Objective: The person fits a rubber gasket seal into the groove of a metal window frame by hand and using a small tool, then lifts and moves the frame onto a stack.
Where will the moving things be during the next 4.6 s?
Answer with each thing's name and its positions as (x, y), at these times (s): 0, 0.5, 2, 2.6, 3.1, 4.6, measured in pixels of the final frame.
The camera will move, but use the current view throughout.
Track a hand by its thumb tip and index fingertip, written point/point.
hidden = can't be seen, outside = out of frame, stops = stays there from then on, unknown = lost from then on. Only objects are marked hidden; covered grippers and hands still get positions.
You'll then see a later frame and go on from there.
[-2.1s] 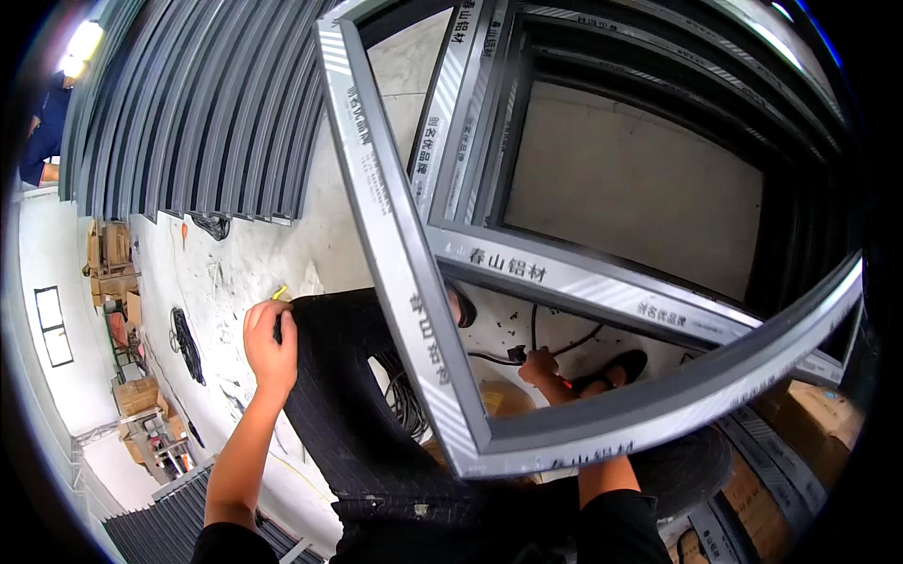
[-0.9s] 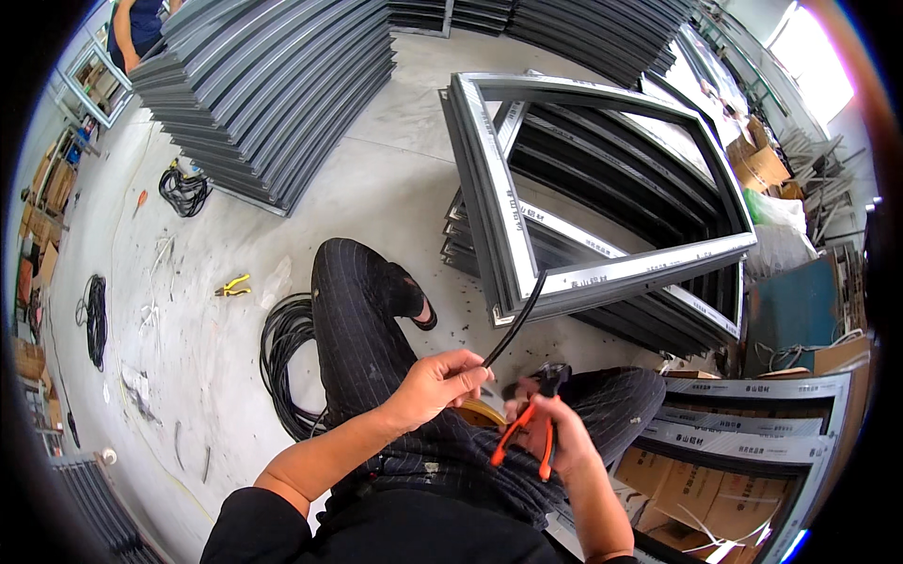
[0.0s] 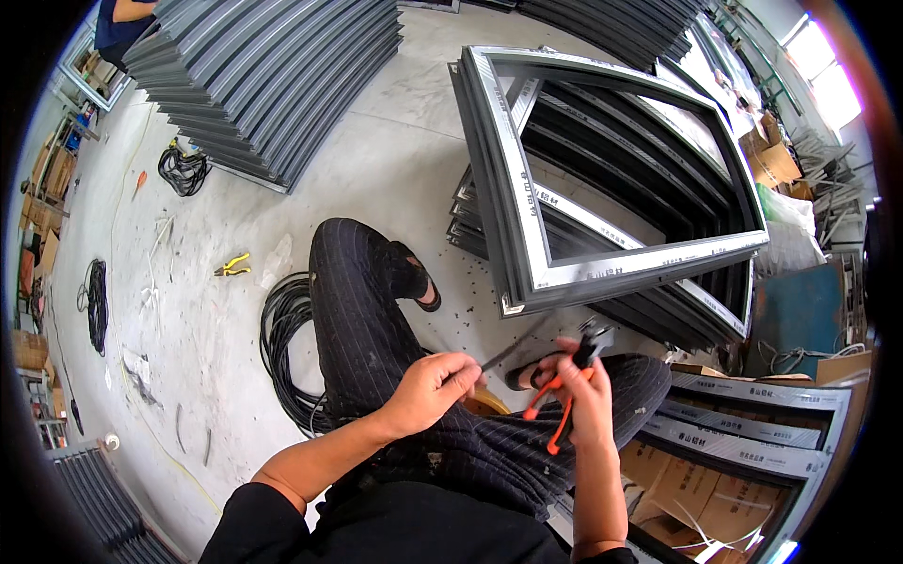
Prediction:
black rubber gasket strip: (494, 361) (498, 368) (499, 355) (489, 376) (471, 342) (472, 350)
orange-handled cutting pliers: (570, 381) (508, 397) (538, 484) (543, 478) stops
left hand: (477, 372)/(478, 382) (486, 376)/(481, 367) (494, 361)/(506, 363) (517, 397)/(536, 386) (492, 289)/(486, 296) (494, 290)/(489, 296)
right hand: (564, 360)/(562, 348) (493, 412)/(512, 404) (518, 494)/(540, 465) (493, 434)/(524, 385) (517, 379)/(519, 372) (527, 376)/(528, 374)

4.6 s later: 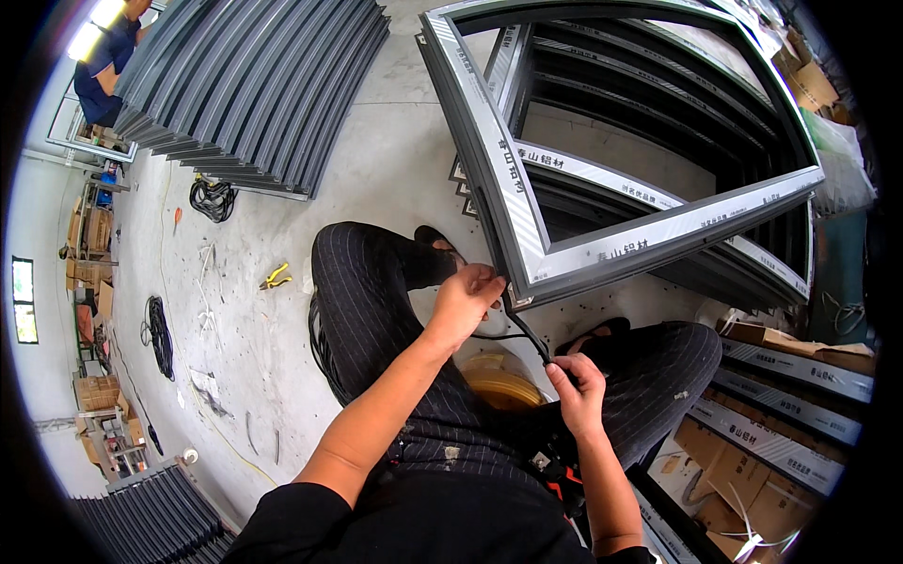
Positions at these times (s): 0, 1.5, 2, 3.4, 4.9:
gray metal window frame with white tape: (621, 130) (621, 130) (621, 130) (621, 130) (611, 113)
black rubber gasket strip: (522, 324) (526, 333) (521, 327) (532, 327) (645, 273)
left hand: (503, 278)/(501, 284) (511, 298)/(515, 304) (496, 254)/(501, 266) (503, 263)/(504, 281) (536, 307)/(534, 310)
right hand: (551, 369)/(553, 365) (546, 363)/(548, 361) (545, 363)/(548, 360) (568, 368)/(575, 357) (750, 221)/(752, 206)

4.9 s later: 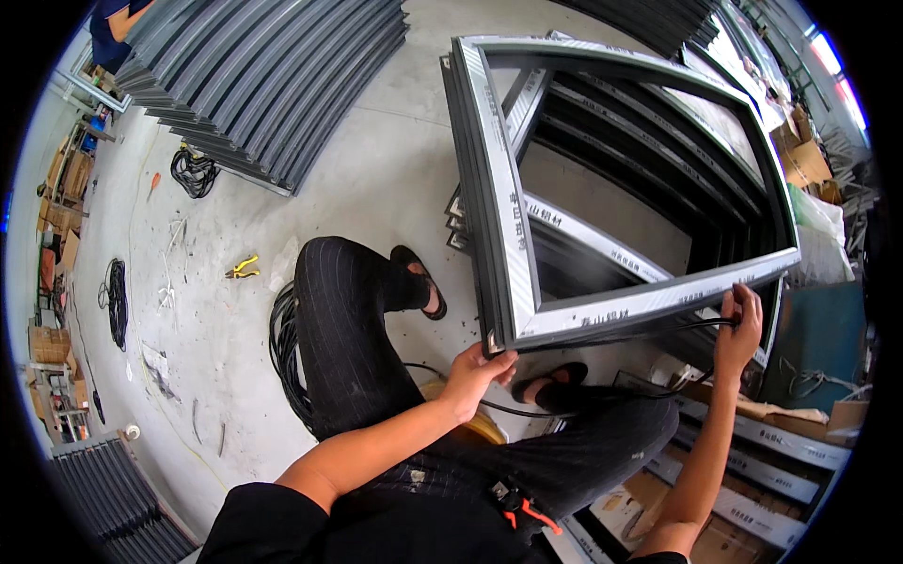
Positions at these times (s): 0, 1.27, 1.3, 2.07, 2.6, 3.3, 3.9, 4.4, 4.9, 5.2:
gray metal window frame with white tape: (624, 186) (573, 140) (585, 144) (588, 145) (587, 136) (584, 136) (573, 124) (562, 111) (586, 134) (596, 146)
black rubber gasket strip: (621, 336) (549, 206) (562, 212) (566, 234) (532, 216) (523, 213) (499, 177) (476, 142) (496, 182) (511, 200)
left hand: (512, 353)/(509, 354) (370, 113)/(373, 125) (372, 114)/(376, 125) (416, 127)/(418, 139) (449, 108)/(445, 124) (444, 105)/(445, 122) (418, 72)/(416, 86) (387, 35)/(389, 48) (425, 83)/(434, 103) (465, 138)/(462, 157)
right hand: (726, 301)/(730, 287) (715, 322)/(721, 286) (720, 327)/(729, 297) (707, 342)/(712, 339) (622, 348)/(636, 334) (605, 358)/(623, 324) (615, 357)/(633, 327) (609, 365)/(639, 344) (611, 359)/(632, 326) (608, 358)/(628, 320)

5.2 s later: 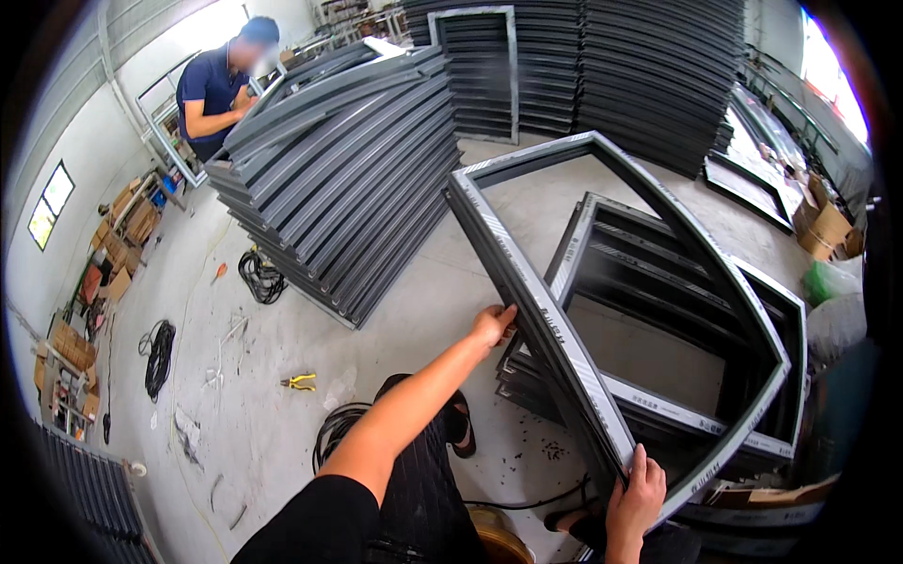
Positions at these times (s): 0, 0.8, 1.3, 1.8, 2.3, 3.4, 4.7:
gray metal window frame with white tape: (624, 303) (628, 333) (624, 333) (625, 336) (630, 342) (634, 349) (650, 366)
black rubber gasket strip: (550, 360) (549, 384) (543, 383) (543, 383) (549, 393) (554, 417) (572, 461)
left hand: (514, 303)/(511, 319) (493, 302)/(497, 313) (506, 315)/(506, 329) (519, 345)/(514, 356) (536, 379)/(535, 391) (522, 355)/(523, 370) (566, 459)/(562, 465)
right hand: (625, 482)/(643, 450) (605, 521)/(625, 491) (603, 521)/(622, 490) (605, 520)/(625, 490) (606, 518)/(625, 489) outside/(617, 561) outside

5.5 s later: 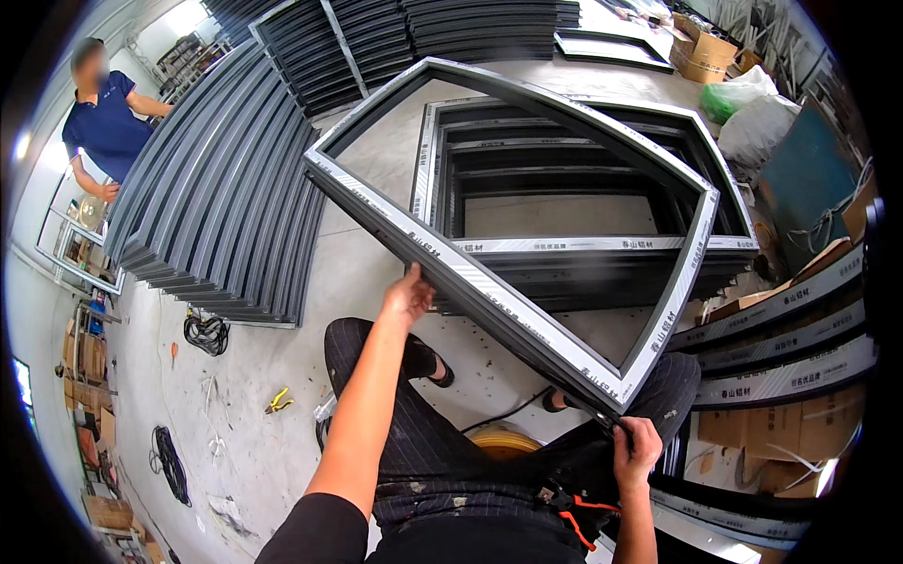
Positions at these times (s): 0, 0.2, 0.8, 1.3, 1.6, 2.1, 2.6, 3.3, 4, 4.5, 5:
gray metal window frame with white tape: (525, 214) (523, 216) (525, 216) (526, 216) (531, 214) (528, 217) (550, 229) (569, 189) (574, 196) stops
black rubber gasket strip: (494, 324) (490, 323) (534, 358) (552, 378) (567, 388) (554, 388) (492, 400) (472, 349) (460, 366) stops
orange-handled cutting pliers: (574, 510) (574, 510) (574, 510) (574, 510) (574, 510) (574, 510) (574, 510) (574, 510) (571, 483) (549, 454) (500, 385)
left hand: (417, 263)/(422, 278) (397, 250)/(403, 268) (534, 363)/(537, 372) (563, 384)/(562, 394) (564, 389)/(567, 399) (540, 374)/(550, 387) (478, 354)/(485, 368) (452, 302)/(469, 314) (453, 374)/(470, 382) (461, 370)/(471, 379) (463, 370)/(470, 378)
right hand: (620, 430)/(626, 424) (621, 428)/(626, 422) (617, 430)/(622, 425) (611, 432)/(617, 427) (616, 432)/(623, 424) (631, 316)/(648, 326) (581, 341)/(591, 358) (540, 315)/(551, 314) (551, 482)/(560, 455) (542, 440)/(535, 431) (499, 398)/(500, 385)

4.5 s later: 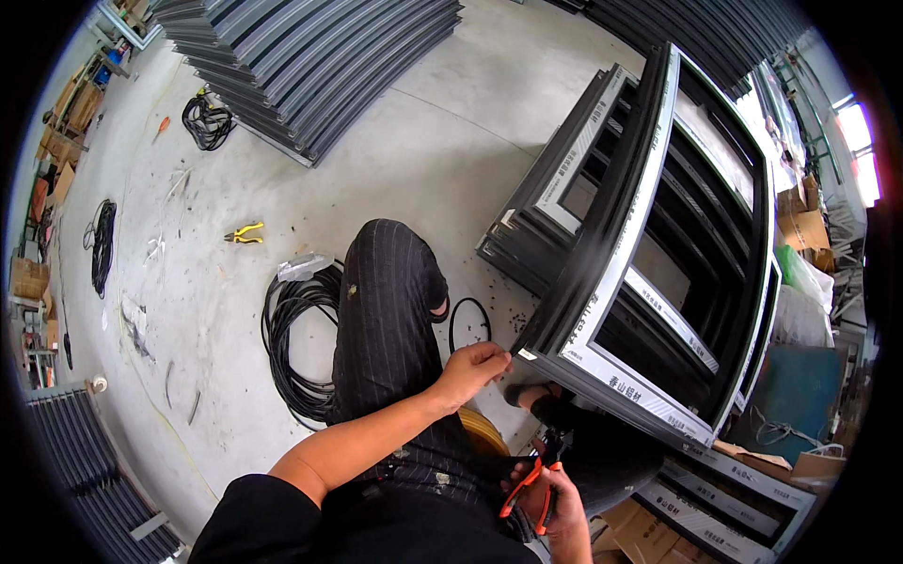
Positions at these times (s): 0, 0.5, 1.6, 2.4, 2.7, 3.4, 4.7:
black rubber gasket strip: (508, 355) (512, 357) (500, 350) (501, 347) (502, 343) (501, 338) (485, 367)
orange-handled cutting pliers: (536, 479) (533, 392) (523, 380) (531, 511) (549, 488) (509, 530) (509, 530)
left hand: (508, 356)/(509, 369) (510, 359)/(510, 368) (502, 355)/(497, 354) (499, 350)/(503, 363) (498, 345)/(501, 351) (532, 313)/(527, 316) (517, 319)/(516, 325)
right hand: (543, 468)/(531, 449) (524, 404)/(530, 391) (516, 392)/(529, 383) (520, 517)/(534, 499) (555, 488)/(538, 463) (500, 454)/(515, 427) (486, 390)/(473, 397)

